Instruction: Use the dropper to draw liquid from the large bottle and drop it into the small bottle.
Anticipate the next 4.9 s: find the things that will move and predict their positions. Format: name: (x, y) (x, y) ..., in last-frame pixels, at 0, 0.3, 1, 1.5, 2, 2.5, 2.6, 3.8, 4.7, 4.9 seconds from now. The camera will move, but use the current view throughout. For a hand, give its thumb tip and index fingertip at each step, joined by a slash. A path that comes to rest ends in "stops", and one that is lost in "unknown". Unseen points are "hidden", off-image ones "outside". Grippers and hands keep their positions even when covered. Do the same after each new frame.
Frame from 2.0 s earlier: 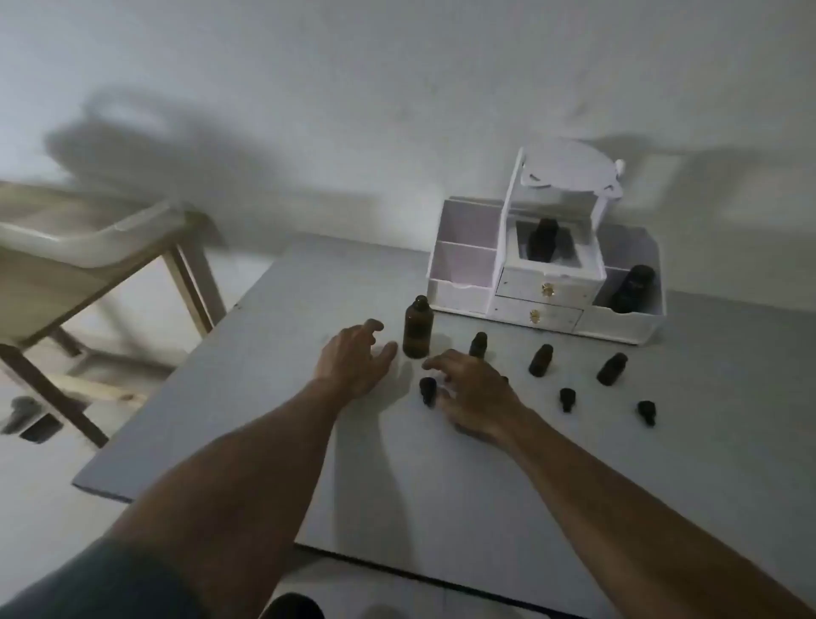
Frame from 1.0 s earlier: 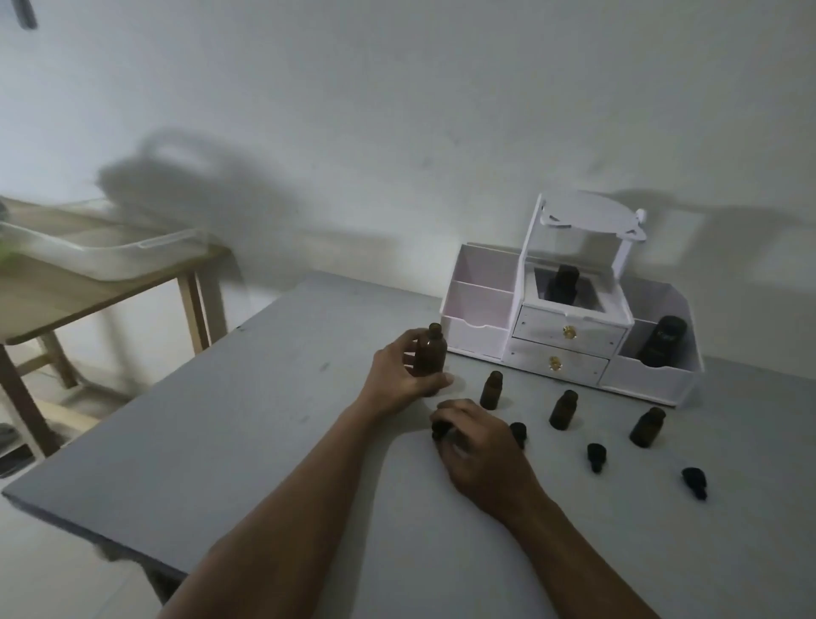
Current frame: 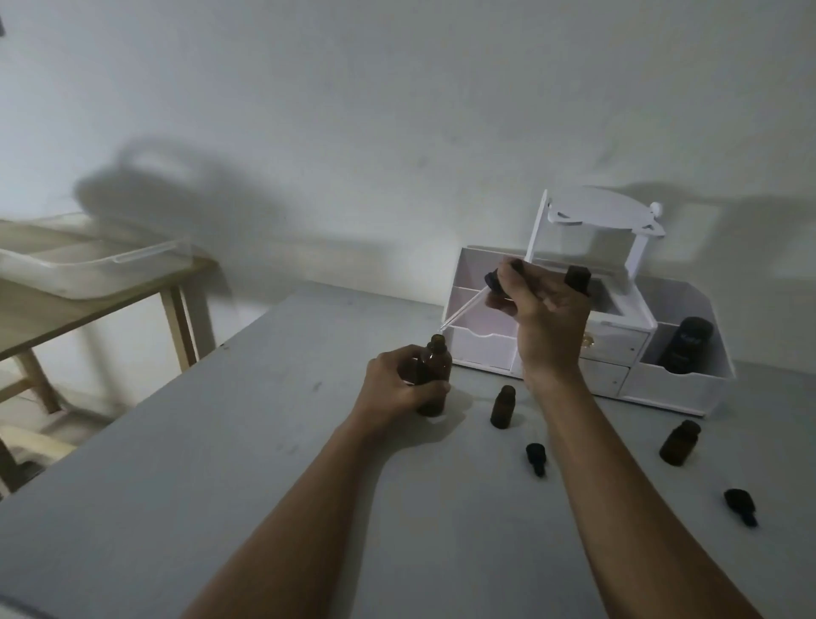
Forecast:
large black-capped glass dropper: (495, 282) (478, 291) (437, 342) (437, 342) (458, 288) (570, 292) (571, 301) (548, 330) (548, 320) (566, 303)
left hand: (444, 385)/(440, 371) (444, 383)/(440, 369) (443, 382)/(443, 368) (442, 382)/(444, 370) (450, 382)/(445, 364) (512, 380)/(506, 369) (527, 402)/(508, 366) (501, 419)/(500, 388) (502, 418)/(494, 382) (503, 431)/(492, 394)
right hand: (505, 265)/(504, 259) (486, 274)/(485, 268) (434, 321)/(435, 320) (435, 318)/(435, 322) (458, 268)/(461, 268) (578, 267)/(574, 267) (574, 281)/(575, 274) (548, 308)/(549, 306) (548, 297)/(551, 294) (572, 277)/(574, 270)

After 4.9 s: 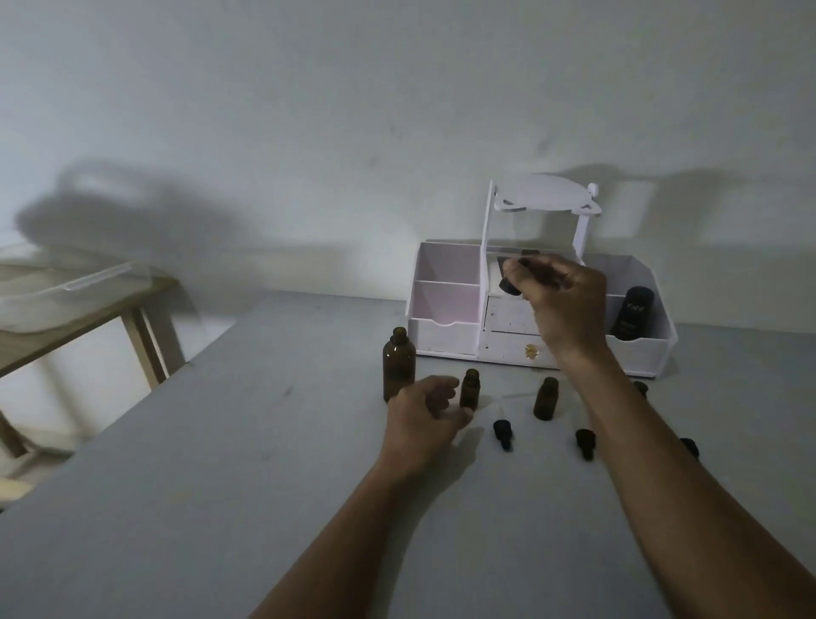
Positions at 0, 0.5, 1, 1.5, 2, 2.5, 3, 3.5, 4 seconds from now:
large black-capped glass dropper: (510, 285) (454, 243) (429, 275) (402, 320) (399, 335) (399, 335) (427, 254) (511, 273) (503, 296)
left hand: (469, 412)/(457, 379) (385, 374)/(364, 350) (401, 386)/(396, 350) (396, 384)/(394, 349) (397, 384)/(393, 348) (398, 384)/(392, 350) (395, 377)/(386, 339) (479, 395)/(467, 370) (484, 397)/(462, 361)
right hand: (513, 260)/(514, 253) (460, 217)/(463, 213) (429, 254)/(431, 249) (398, 303)/(397, 301) (391, 316)/(392, 315) (392, 314)/(393, 314) (427, 231)/(429, 227) (510, 251)/(510, 249) (501, 276)/(501, 278)

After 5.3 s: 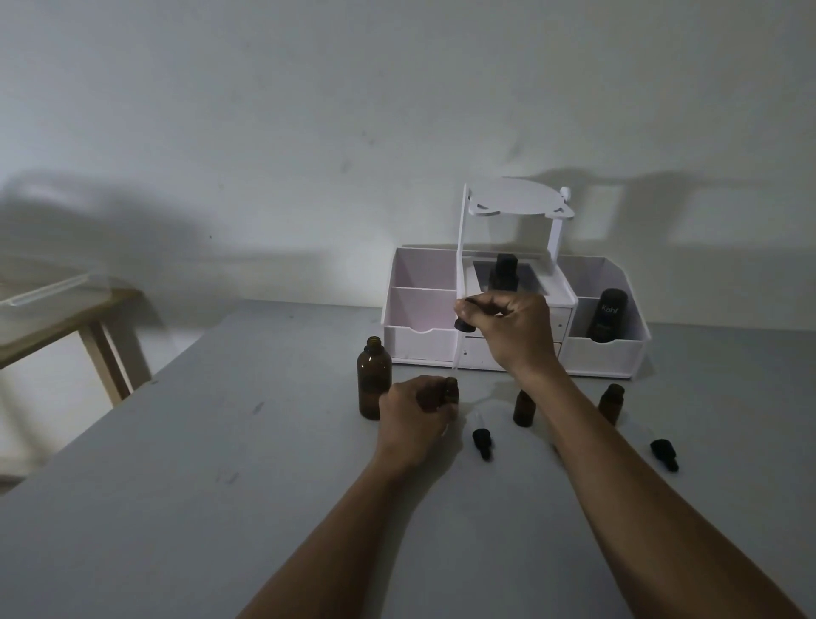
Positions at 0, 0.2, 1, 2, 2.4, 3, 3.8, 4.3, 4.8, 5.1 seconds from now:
large black-capped glass dropper: (465, 323) (464, 324) (467, 281) (379, 297) (371, 336) (372, 344) (371, 301) (456, 268) (477, 302) (471, 312)
left hand: (454, 404)/(447, 375) (454, 403)/(447, 376) (423, 436)/(417, 411) (371, 399)/(366, 361) (376, 393)/(368, 358) (374, 395)/(367, 358) (372, 386)/(354, 345) (445, 408)/(430, 377) (460, 405)/(438, 369) (456, 403)/(446, 375)
right hand: (461, 301)/(459, 303) (460, 303)/(458, 306) (467, 256)/(468, 252) (378, 274)/(378, 272) (364, 316)/(366, 313) (364, 323)/(365, 327) (367, 281)/(370, 276) (456, 248)/(456, 245) (474, 279)/(476, 280) (466, 289)/(466, 290)

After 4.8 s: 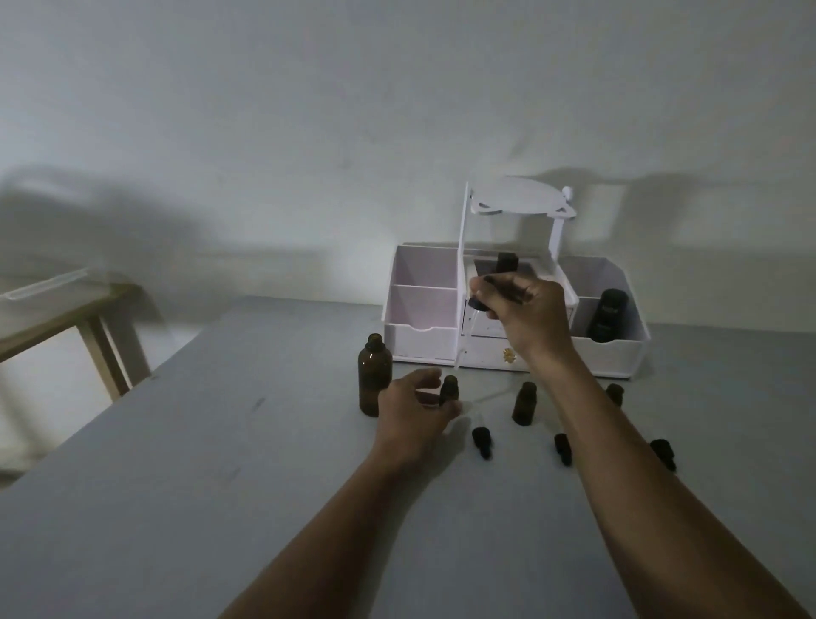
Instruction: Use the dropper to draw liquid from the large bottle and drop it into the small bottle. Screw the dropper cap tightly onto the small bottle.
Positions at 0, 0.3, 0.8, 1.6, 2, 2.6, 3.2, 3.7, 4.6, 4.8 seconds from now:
large black-capped glass dropper: (479, 301) (474, 311) (466, 318) (460, 313) (451, 273) (410, 277) (374, 342) stops
small black dropper cap: (482, 439) (482, 439) (482, 439) (482, 439) (482, 439) (482, 439) (482, 439) (482, 439) (501, 361) (486, 347)
left hand: (461, 403)/(439, 367) (457, 402)/(447, 373) (454, 403)/(448, 377) (452, 405)/(441, 372) (408, 418)/(402, 393) (378, 396)/(361, 356) (370, 395)/(364, 360) (369, 410)/(360, 388) (466, 401)/(442, 368) (462, 403)/(448, 373)
right hand: (476, 278)/(478, 279) (468, 288)/(468, 289) (460, 298)/(460, 300) (453, 291)/(455, 295) (450, 249)/(453, 245) (407, 257)/(412, 253) (363, 321)/(369, 315) (424, 323)/(431, 311) (492, 366)/(502, 353) (471, 355)/(478, 342)

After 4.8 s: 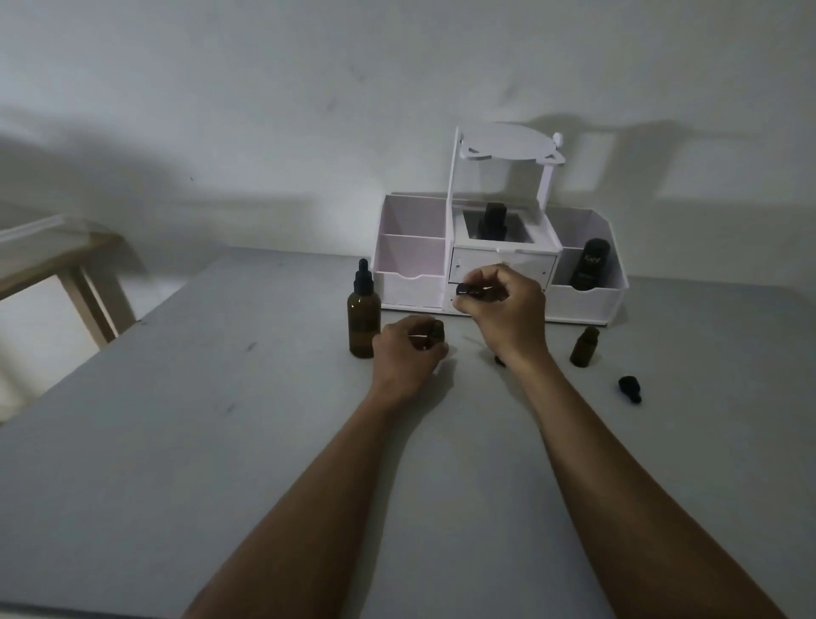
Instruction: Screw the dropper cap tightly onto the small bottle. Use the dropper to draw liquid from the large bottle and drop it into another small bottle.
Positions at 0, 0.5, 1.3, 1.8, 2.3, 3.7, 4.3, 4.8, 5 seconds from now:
small black dropper cap: (472, 291) (459, 295) (440, 318) (442, 317) (441, 319) hidden hidden (440, 319) (440, 319)
left hand: (448, 344)/(434, 317) (444, 343)/(435, 320) (441, 348)/(442, 326) (438, 347)/(439, 324) (438, 349)/(442, 331) (406, 364)/(398, 340) (368, 336)/(355, 296) (365, 339)/(357, 302) (365, 339)/(356, 303)
right hand: (457, 297)/(464, 285) (452, 301)/(459, 278) (438, 320)/(437, 295) (437, 318)/(439, 295) (431, 318)/(438, 293) (434, 302)/(447, 275) (353, 264)/(365, 256) (358, 263)/(359, 262) (358, 262)/(358, 264)

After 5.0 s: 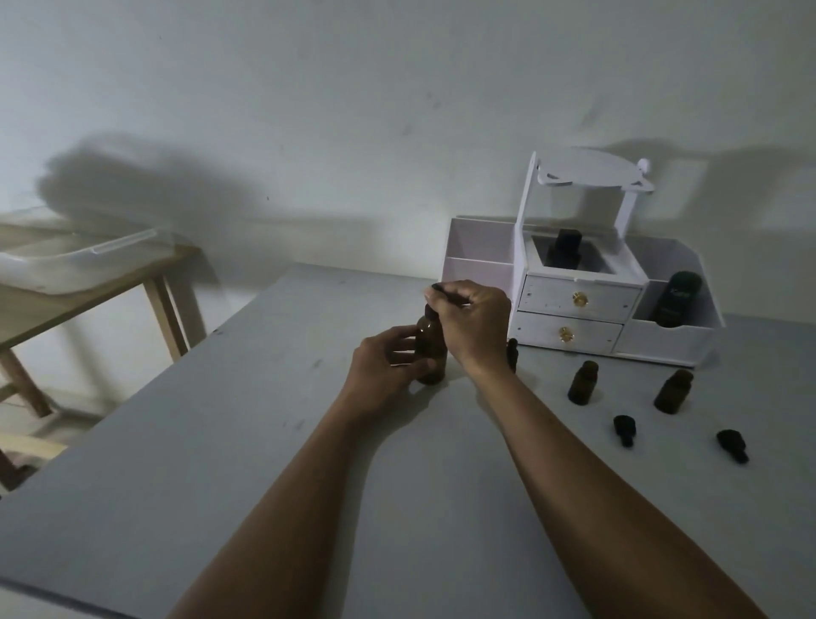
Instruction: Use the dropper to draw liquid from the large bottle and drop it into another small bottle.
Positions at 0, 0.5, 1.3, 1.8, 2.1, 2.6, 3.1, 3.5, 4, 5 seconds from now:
large black-capped glass dropper: (433, 309) (438, 288) (620, 274) (646, 298) (635, 307) (624, 315) (621, 320) (624, 317) (634, 298) (474, 255)
left hand: (432, 366)/(424, 327) (431, 366)/(422, 328) (553, 401)/(543, 381) (595, 387)/(566, 351) (598, 393)/(574, 356) (594, 388)/(585, 361) (588, 391)/(582, 363) (590, 390)/(576, 359) (553, 406)/(550, 382) (426, 370)/(422, 331)
right hand: (432, 287)/(431, 289) (434, 273)/(438, 270) (629, 249)/(633, 238) (659, 279)/(660, 273) (643, 286)/(644, 281) (629, 292)/(631, 288) (626, 298)/(626, 303) (627, 291)/(631, 291) (649, 275)/(656, 269) (481, 235)/(485, 227)

